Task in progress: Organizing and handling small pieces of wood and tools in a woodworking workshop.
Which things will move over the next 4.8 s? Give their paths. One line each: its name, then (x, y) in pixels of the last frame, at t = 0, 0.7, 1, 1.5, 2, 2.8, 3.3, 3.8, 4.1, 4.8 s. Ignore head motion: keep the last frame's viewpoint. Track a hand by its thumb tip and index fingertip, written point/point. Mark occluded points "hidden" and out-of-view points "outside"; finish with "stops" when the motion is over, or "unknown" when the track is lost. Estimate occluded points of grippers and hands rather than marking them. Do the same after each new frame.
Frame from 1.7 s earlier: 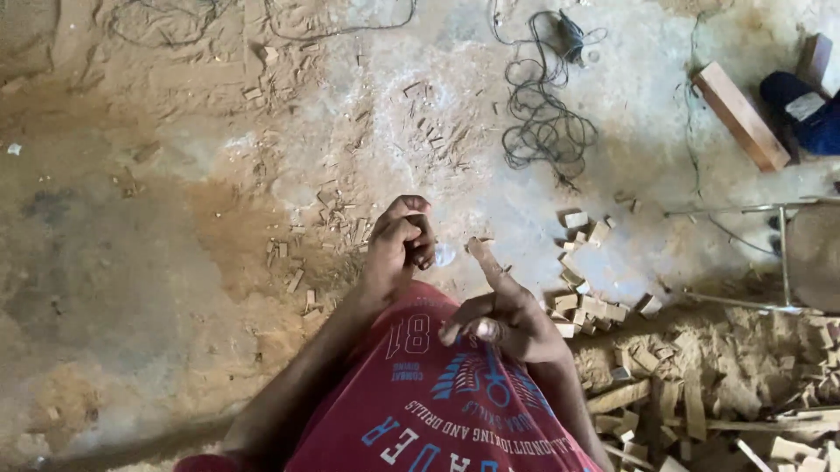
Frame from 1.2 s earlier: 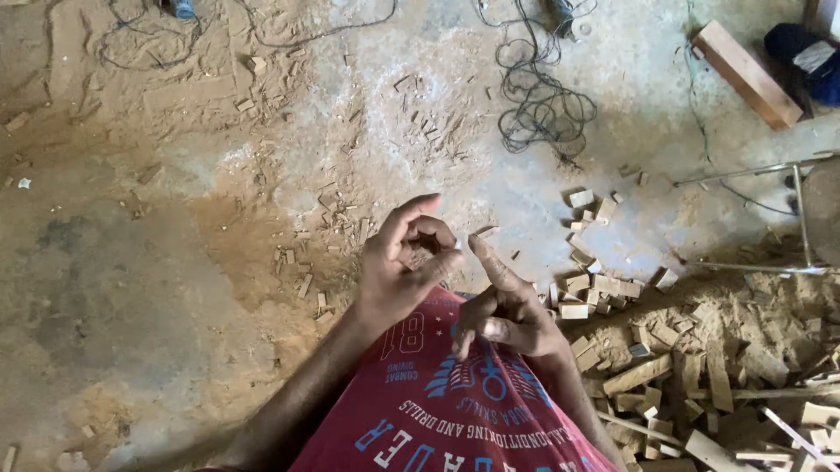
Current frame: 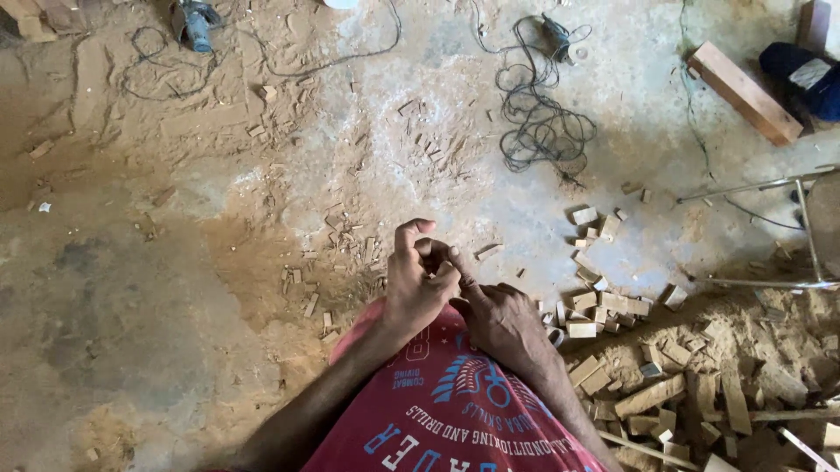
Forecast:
left hand: (448, 261)/(431, 227) (455, 256)/(453, 228) (459, 264)/(461, 241) (456, 265)/(451, 231) (452, 270)/(452, 240) (456, 268)/(445, 234) (451, 267)/(445, 236) (445, 265)/(451, 242) (435, 265)/(447, 250) (458, 269)/(453, 236)
right hand: (463, 307)/(462, 247) (461, 302)/(467, 244) (465, 308)/(469, 255) (463, 309)/(465, 263) (461, 308)/(461, 266) (471, 313)/(466, 271) (468, 312)/(463, 266) (471, 313)/(462, 266) (468, 314)/(465, 304) (472, 310)/(465, 264)

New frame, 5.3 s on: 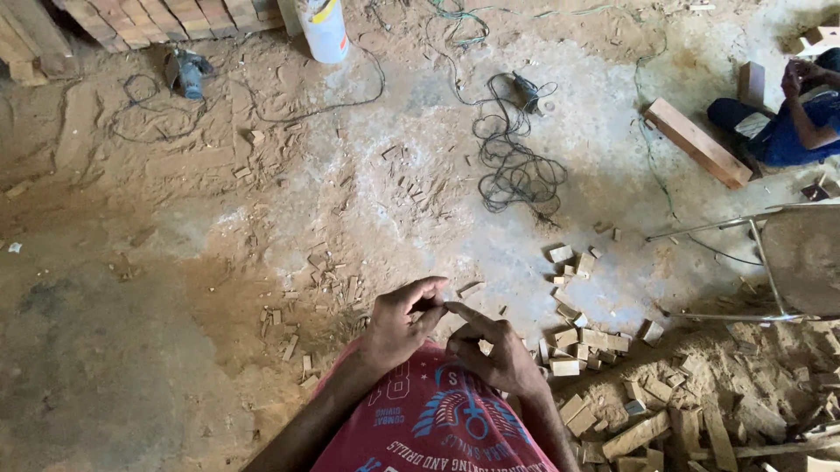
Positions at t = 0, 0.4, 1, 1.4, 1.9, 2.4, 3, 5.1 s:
left hand: (442, 306)/(445, 280) (441, 313)/(447, 292) (429, 317)/(437, 294) (419, 313)/(422, 286) (415, 304)/(415, 282) (410, 306)/(418, 284) (435, 293)/(432, 274) (468, 274)/(467, 236)
right hand: (458, 350)/(452, 301) (463, 351)/(451, 313) (454, 353)/(443, 315) (450, 349)/(438, 310) (453, 344)/(439, 307) (449, 345)/(437, 303) (449, 341)/(438, 296) unknown

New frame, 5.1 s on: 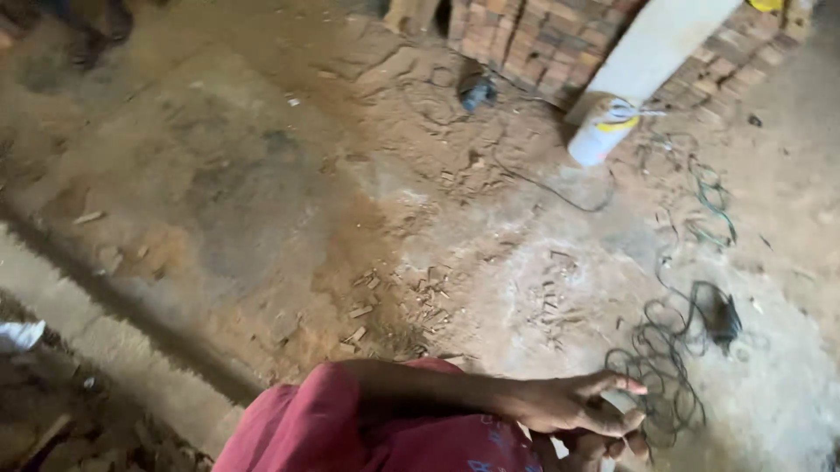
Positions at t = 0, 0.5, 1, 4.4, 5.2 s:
left hand: (624, 426)/(636, 395) (621, 410)/(633, 383) (622, 406)/(645, 410) (604, 372)/(616, 381) (579, 384)/(618, 375)

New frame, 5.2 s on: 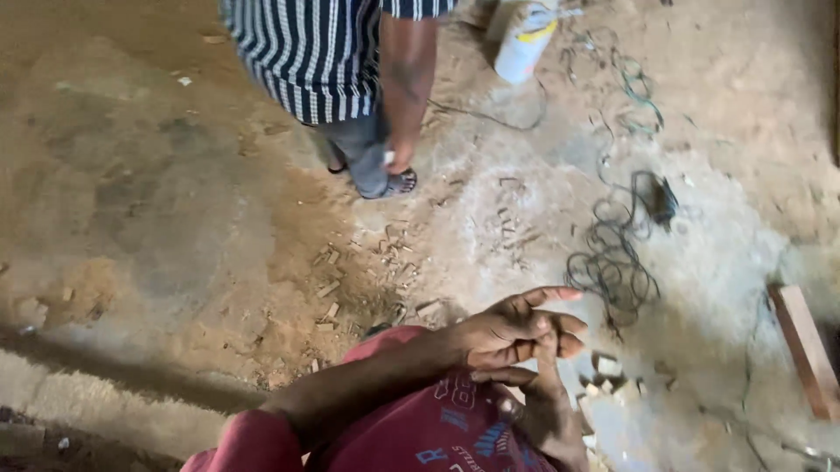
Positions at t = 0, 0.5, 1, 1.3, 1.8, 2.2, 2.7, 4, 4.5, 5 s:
left hand: (541, 319)/(575, 299) (549, 331)/(560, 301) (539, 337)/(551, 305) (540, 338)/(551, 309) (538, 345)/(542, 304) (524, 333)/(530, 301) (486, 327)/(500, 324) (563, 361)/(580, 316) (576, 370)/(590, 327) (556, 354)/(568, 319)
right hand: (497, 401)/(547, 326) (523, 384)/(560, 332) (528, 380)/(557, 337) (529, 388)/(549, 341) (517, 377)/(537, 341) (515, 383)/(544, 341) (512, 391)/(539, 345) outside/(614, 378) (637, 461)/(578, 360) (529, 389)/(569, 347)

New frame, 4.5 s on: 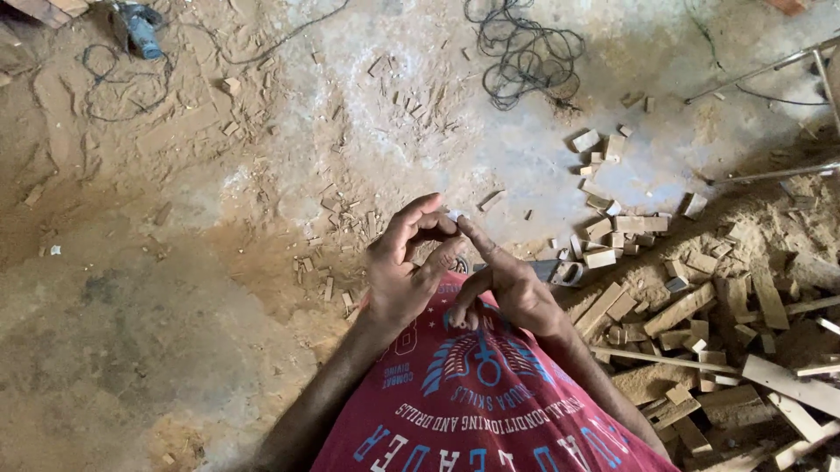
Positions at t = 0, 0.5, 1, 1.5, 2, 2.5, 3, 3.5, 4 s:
left hand: (460, 239)/(436, 196) (444, 234)/(426, 198) (434, 238)/(411, 206) (439, 233)/(412, 196) (399, 231)/(403, 212) (425, 237)/(421, 216) (469, 253)/(446, 192) (462, 253)/(439, 197) (460, 258)/(436, 228)
right hand: (541, 281)/(463, 223) (458, 273)/(456, 214) (464, 275)/(447, 224) (450, 275)/(441, 223) (456, 314)/(449, 233) (537, 319)/(455, 231) (588, 268)/(470, 223) (536, 274)/(456, 218) (458, 304)/(465, 210)

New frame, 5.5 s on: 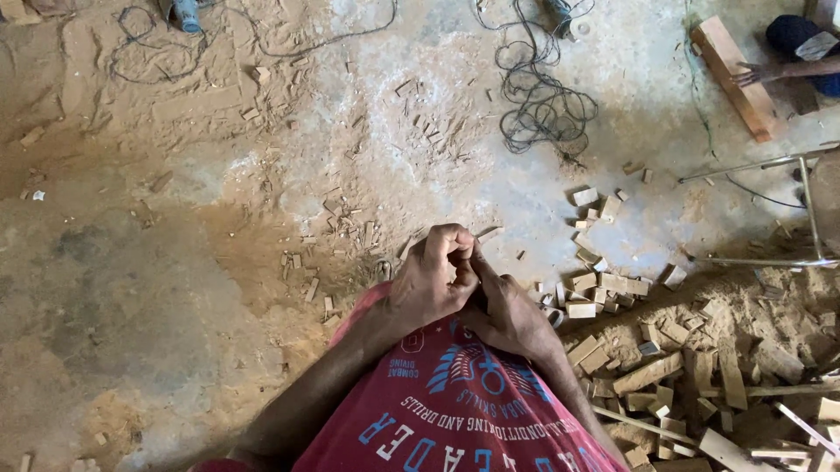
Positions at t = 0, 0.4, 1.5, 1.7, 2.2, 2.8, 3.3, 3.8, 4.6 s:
left hand: (468, 262)/(463, 239) (457, 250)/(454, 223) (476, 243)/(472, 203) (478, 234)/(471, 193) (462, 226)/(455, 175) (427, 252)/(414, 202) (449, 258)/(445, 216) (454, 260)/(463, 212) (470, 275)/(466, 215)
right hand: (468, 315)/(470, 242) (464, 303)/(481, 228) (464, 287)/(478, 215) (469, 276)/(485, 205) (456, 257)/(470, 184) (414, 293)/(402, 236) (441, 301)/(450, 230) (457, 304)/(473, 234) (465, 311)/(482, 238)

